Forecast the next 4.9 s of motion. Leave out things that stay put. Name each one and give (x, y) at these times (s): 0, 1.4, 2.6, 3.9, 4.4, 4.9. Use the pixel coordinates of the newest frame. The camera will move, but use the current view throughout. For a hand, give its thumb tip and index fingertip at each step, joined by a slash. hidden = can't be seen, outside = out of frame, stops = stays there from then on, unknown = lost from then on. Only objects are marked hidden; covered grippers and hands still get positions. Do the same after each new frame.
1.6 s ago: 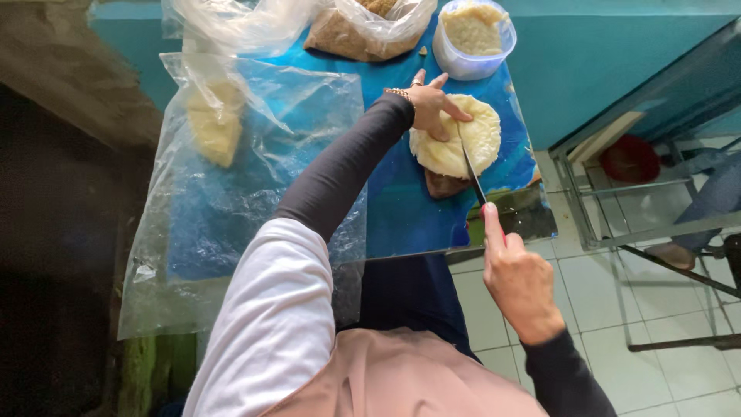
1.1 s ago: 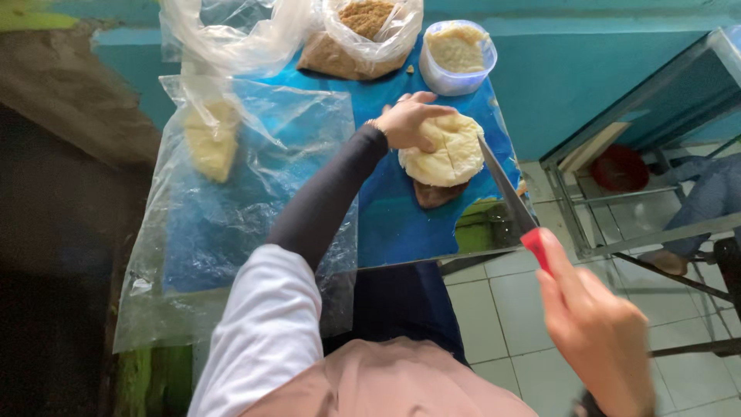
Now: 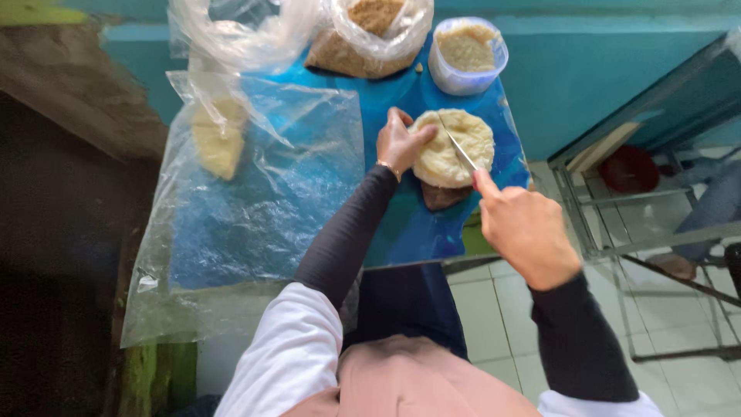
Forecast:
red-handled knife: (468, 162) (512, 198) (566, 212) (453, 184) stops
pale yellow half-round cake piece: (434, 154) (347, 174) stops
pale yellow cake wedges: (474, 142) (474, 142) (478, 150) (440, 161) stops
left hand: (435, 129)/(406, 122) (332, 160)/(314, 142) (478, 133)/(467, 115) (414, 156)/(404, 155) (426, 175)/(458, 154) (426, 177)/(459, 152)
right hand: (487, 199)/(481, 171) (526, 248)/(534, 212) (569, 257)/(581, 226) (464, 234)/(469, 198) (468, 231)/(466, 193) (470, 227)/(469, 193)

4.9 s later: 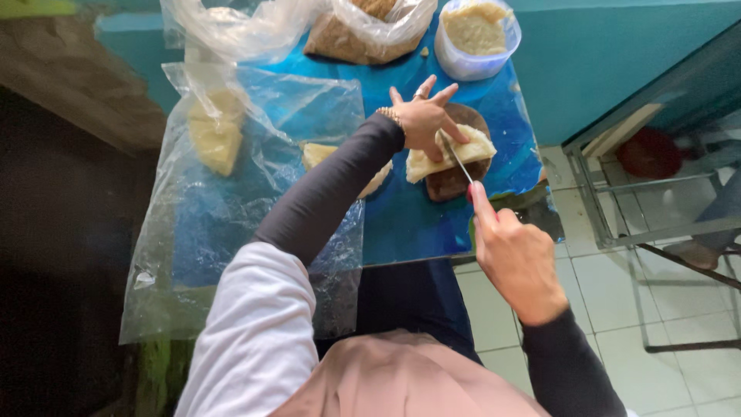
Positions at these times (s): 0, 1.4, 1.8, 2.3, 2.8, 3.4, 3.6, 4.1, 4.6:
red-handled knife: (465, 174) (524, 228) (556, 230) (575, 233) (559, 229) (555, 221) (535, 217) (497, 216) (523, 214)
pale yellow cake wedges: (450, 154) (446, 145) (448, 131) (465, 141) (467, 141) (424, 112) (294, 105) (245, 180) (245, 180)
left hand: (432, 167)/(467, 141) (433, 152)/(410, 146) (435, 136)/(440, 111) (469, 142)/(470, 129) (464, 153)/(454, 135) (421, 130)/(427, 66) (302, 114)/(285, 81) (314, 159)/(310, 137) (342, 172)/(339, 147)
right hand: (478, 221)/(478, 185) (549, 284)/(556, 246) (569, 283)/(586, 247) (581, 279)/(601, 247) (570, 276)/(587, 244) (569, 264)/(584, 232) (552, 263)/(564, 229) (519, 262)/(526, 224) (543, 261)/(552, 225)

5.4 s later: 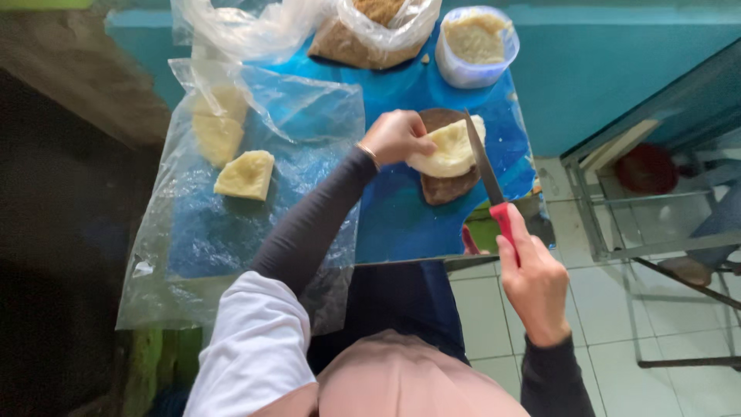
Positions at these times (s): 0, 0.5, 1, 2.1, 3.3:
red-handled knife: (493, 191) (470, 176) (464, 176) (470, 189) (518, 145)
left hand: (431, 150)/(420, 138) (417, 151)/(414, 137) (433, 147)/(457, 130) (437, 179)/(468, 156) (437, 154)/(415, 157)
right hand: (503, 239)/(510, 206) (484, 219)/(486, 186) (481, 225)/(477, 188) (483, 231)/(479, 196) (515, 158)/(522, 142)

